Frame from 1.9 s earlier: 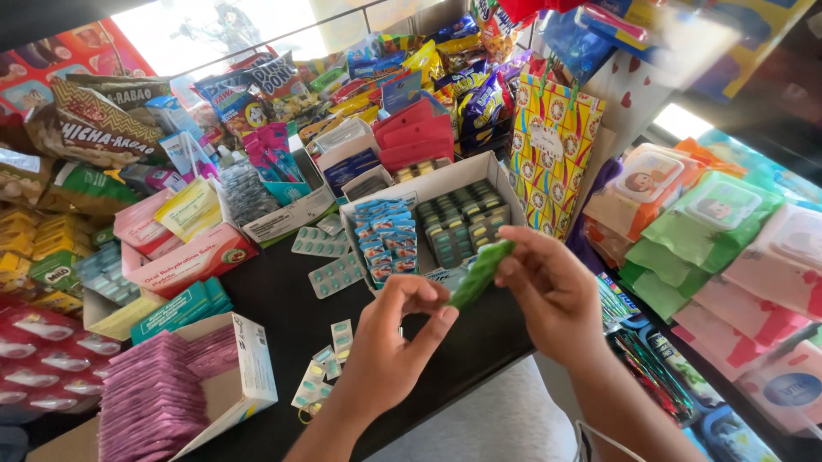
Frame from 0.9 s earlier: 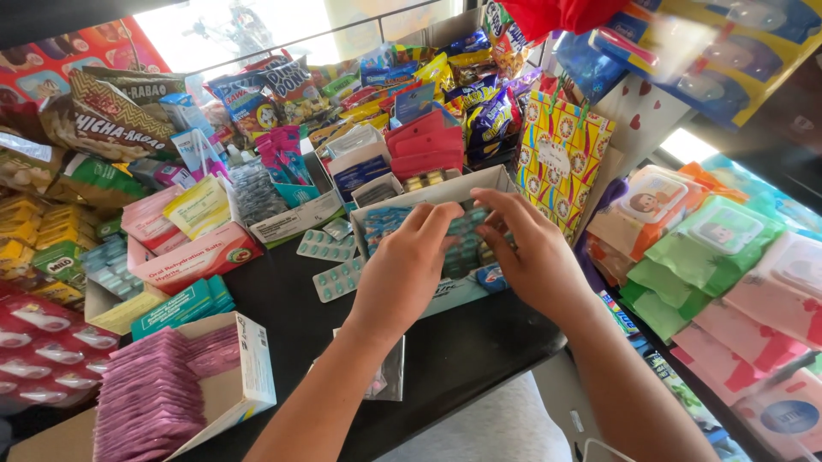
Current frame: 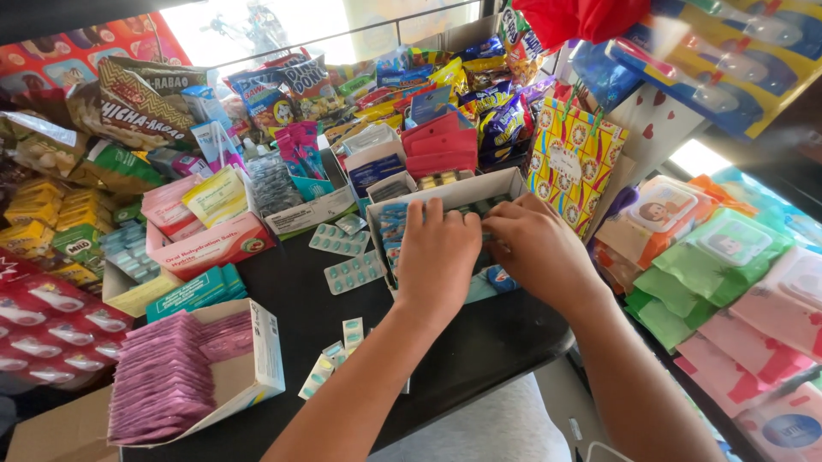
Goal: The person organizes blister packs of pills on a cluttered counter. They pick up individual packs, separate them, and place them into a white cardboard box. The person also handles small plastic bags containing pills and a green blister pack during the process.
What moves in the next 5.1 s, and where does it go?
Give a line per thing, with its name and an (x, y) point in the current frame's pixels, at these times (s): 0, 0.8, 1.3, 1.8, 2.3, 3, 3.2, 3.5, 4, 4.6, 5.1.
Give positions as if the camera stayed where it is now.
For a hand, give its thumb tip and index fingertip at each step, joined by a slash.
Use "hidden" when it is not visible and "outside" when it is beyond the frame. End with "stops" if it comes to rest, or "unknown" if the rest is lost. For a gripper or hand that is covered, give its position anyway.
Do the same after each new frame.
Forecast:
green-backed blister pack of teal pills: (353, 272) (353, 272) (353, 272) (353, 272) (359, 271) (361, 303) (367, 302) (391, 307) (406, 323) (412, 336) (404, 331)
small clear plastic bag of pink pills: (396, 360) (396, 360) (396, 360) (396, 360) (373, 359) (344, 377) stops
left hand: (462, 238)/(464, 231) (458, 241)/(463, 238) (454, 248)/(458, 249) (342, 277)/(339, 253) (349, 296)/(338, 275) (344, 287)/(335, 269) (347, 289)/(338, 276) (346, 304)/(348, 286) (362, 352)/(376, 333) (382, 385)/(397, 349) (371, 377)/(378, 335)
right hand: (493, 249)/(481, 230) (492, 248)/(487, 239) (494, 249)/(483, 241) (423, 307)/(419, 297) (384, 368)/(371, 358) (397, 341)/(397, 297) (397, 337)/(397, 294) (431, 309)/(439, 279) (447, 298)/(446, 281) (437, 310)/(436, 293) (438, 321)/(439, 322)

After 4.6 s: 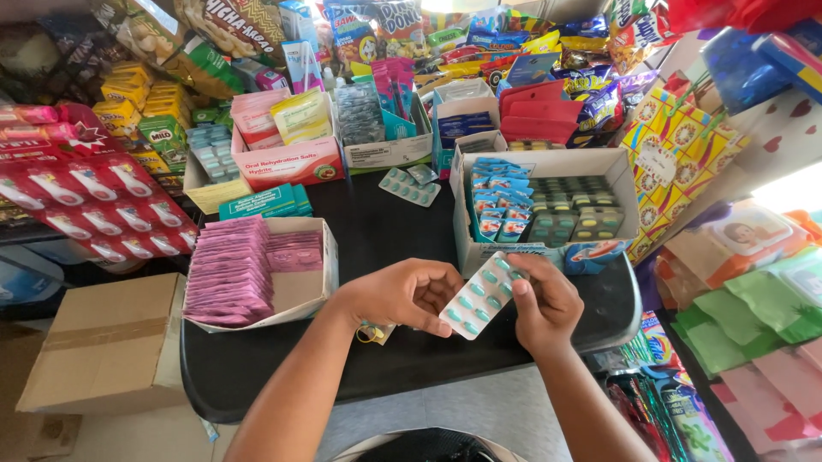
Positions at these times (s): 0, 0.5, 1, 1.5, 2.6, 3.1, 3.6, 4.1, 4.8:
green-backed blister pack of teal pills: (483, 295) (479, 288) (467, 282) (469, 281) (461, 276) (456, 280) stops
left hand: (446, 334)/(464, 304) (442, 323)/(455, 285) (435, 302)/(444, 264) (434, 306)/(439, 265) (425, 281)/(442, 246) (429, 266)/(440, 247) stops
right hand: (514, 275)/(515, 259) (509, 287)/(515, 287) (519, 279)/(505, 275) (524, 277)/(511, 267) (486, 298)/(493, 282) (473, 307)/(481, 296) stops

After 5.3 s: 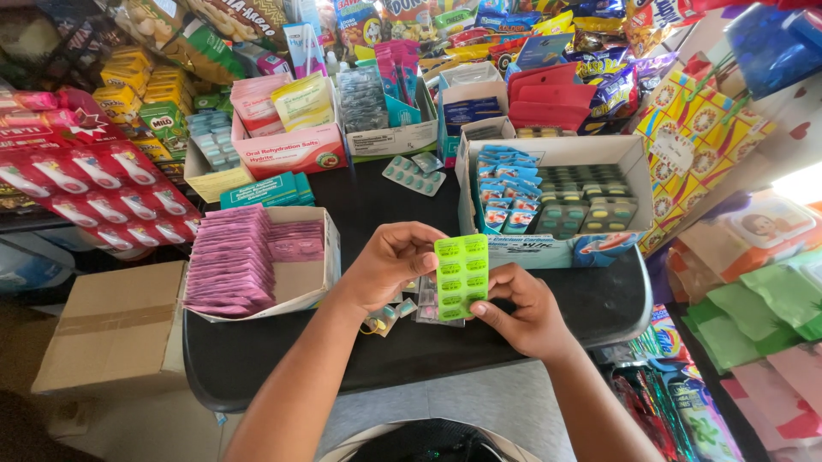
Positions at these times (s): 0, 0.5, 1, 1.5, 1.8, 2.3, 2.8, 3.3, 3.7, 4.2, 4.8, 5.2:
green-backed blister pack of teal pills: (461, 277) (461, 276) (466, 292) (516, 254) (584, 230) (632, 195) (615, 215) hidden hidden hidden hidden hidden
left hand: (434, 258)/(446, 244) (434, 259)/(447, 244) (447, 295)/(460, 243) (502, 239)/(504, 199) (579, 221)/(590, 187) (636, 190)/(658, 156) (599, 201)/(604, 195) (592, 206)/(593, 206) (590, 208)/(589, 203) (583, 213)/(582, 220) (500, 234)/(500, 208) (442, 260)/(451, 244)
right hand: (476, 304)/(488, 291) (476, 305)/(488, 290) (493, 292)/(481, 282) (554, 287)/(523, 263) (583, 266)/(596, 243) (624, 223)/(655, 201) (635, 226)/(631, 217) (629, 233)/(627, 219) (626, 236)/(629, 218) (618, 242)/(623, 221) (616, 245)/(625, 220) (605, 242)/(615, 216)

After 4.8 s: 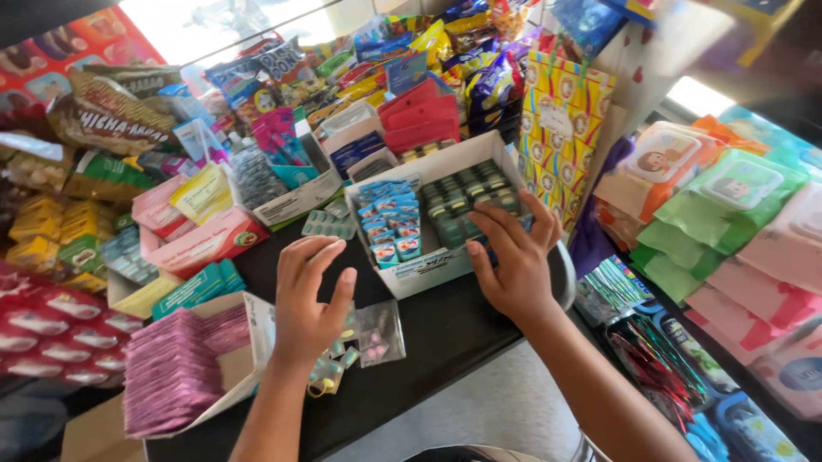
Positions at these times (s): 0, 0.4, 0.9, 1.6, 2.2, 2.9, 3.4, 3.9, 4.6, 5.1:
green-backed blister pack of teal pills: (329, 226) (329, 226) (329, 226) (327, 221) (335, 246) (329, 259) (339, 278) (407, 323) (456, 264) (492, 185)
left hand: (354, 271)/(346, 248) (346, 301)/(352, 283) (348, 335)/(344, 284) (326, 303)/(310, 287) (318, 298)/(305, 288) (290, 273)/(282, 263) (275, 298)/(261, 265) (363, 345)/(340, 341) (422, 287)/(410, 262) (461, 191)/(454, 160)
right hand: (472, 243)/(473, 218) (464, 242)/(466, 216) (450, 271)/(454, 255) (322, 280)/(298, 244) (334, 285)/(319, 273) (302, 316)/(292, 296) (332, 330)/(327, 295) (412, 313)/(404, 317) (472, 280)/(478, 253) (496, 192)/(490, 134)

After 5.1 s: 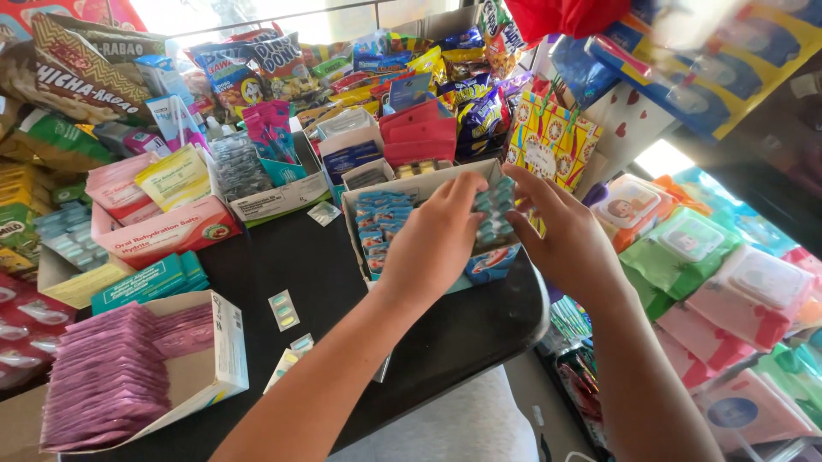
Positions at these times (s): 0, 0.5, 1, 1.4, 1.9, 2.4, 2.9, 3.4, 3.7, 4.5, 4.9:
green-backed blister pack of teal pills: (493, 212) (502, 227) hidden hidden hidden hidden hidden hidden hidden hidden hidden
small two-pill blister strip: (283, 309) (283, 309) (283, 309) (283, 309) (283, 309) (300, 309) (321, 309) (357, 324) (373, 308) hidden hidden
small clear plastic bag of pink pills: (381, 368) (381, 368) (381, 368) (381, 368) (381, 368) (351, 342) (327, 349) stops
left hand: (480, 215)/(478, 185) (473, 229)/(483, 208) (481, 233)/(484, 229) (482, 235)/(481, 238) (377, 261)/(381, 247) (295, 337)/(307, 296) (341, 328)/(316, 276) (354, 338)/(338, 310) (366, 325)/(361, 300) (440, 244)/(444, 244) (430, 240)/(444, 242)
right hand: (509, 220)/(512, 166) (511, 234)/(515, 200) (506, 237)/(504, 217) (502, 233)/(501, 217) (503, 233)/(508, 212) (355, 374)/(355, 354) (359, 332)/(358, 309) (387, 326)/(381, 317) (396, 325)/(397, 303) (467, 241)/(465, 228) (471, 239)/(462, 233)

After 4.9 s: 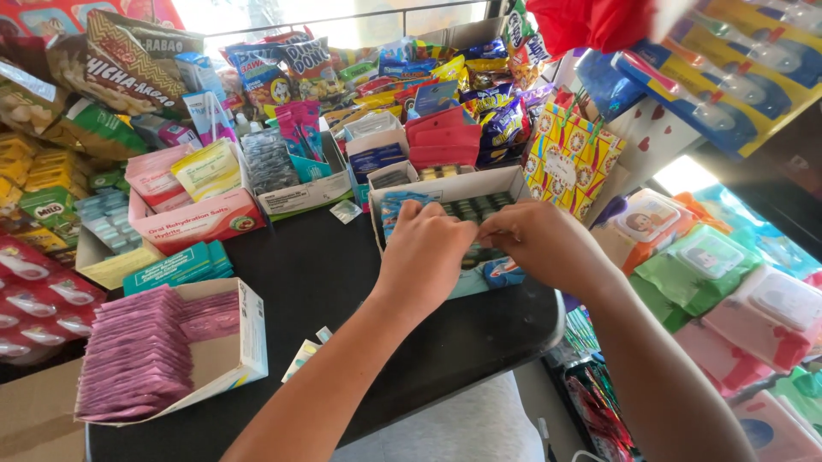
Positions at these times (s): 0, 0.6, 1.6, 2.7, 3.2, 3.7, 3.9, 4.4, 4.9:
cut blister pieces with teal and yellow pills: (302, 361) (302, 361) hidden (302, 354) (360, 329) (489, 231) (492, 226) (493, 243) hidden
yellow rubber bands: hidden hidden hidden (288, 379) (280, 393) (274, 404) (270, 408) (254, 422) (254, 422)
left hand: (451, 243)/(464, 245) (456, 249)/(458, 257) (343, 294)/(341, 278) (318, 375)/(287, 343) (332, 351)/(328, 329) (270, 415)/(272, 386) (265, 431)/(272, 394) (430, 298)/(439, 267) (477, 239)/(485, 238)
right hand: (491, 244)/(483, 238) (485, 257)/(482, 251) (470, 259)/(474, 251) (367, 366)/(363, 345) (389, 328)/(390, 307) (520, 240)/(501, 217) (526, 230)/(500, 214) (519, 246)/(493, 238) (509, 247)/(506, 247)

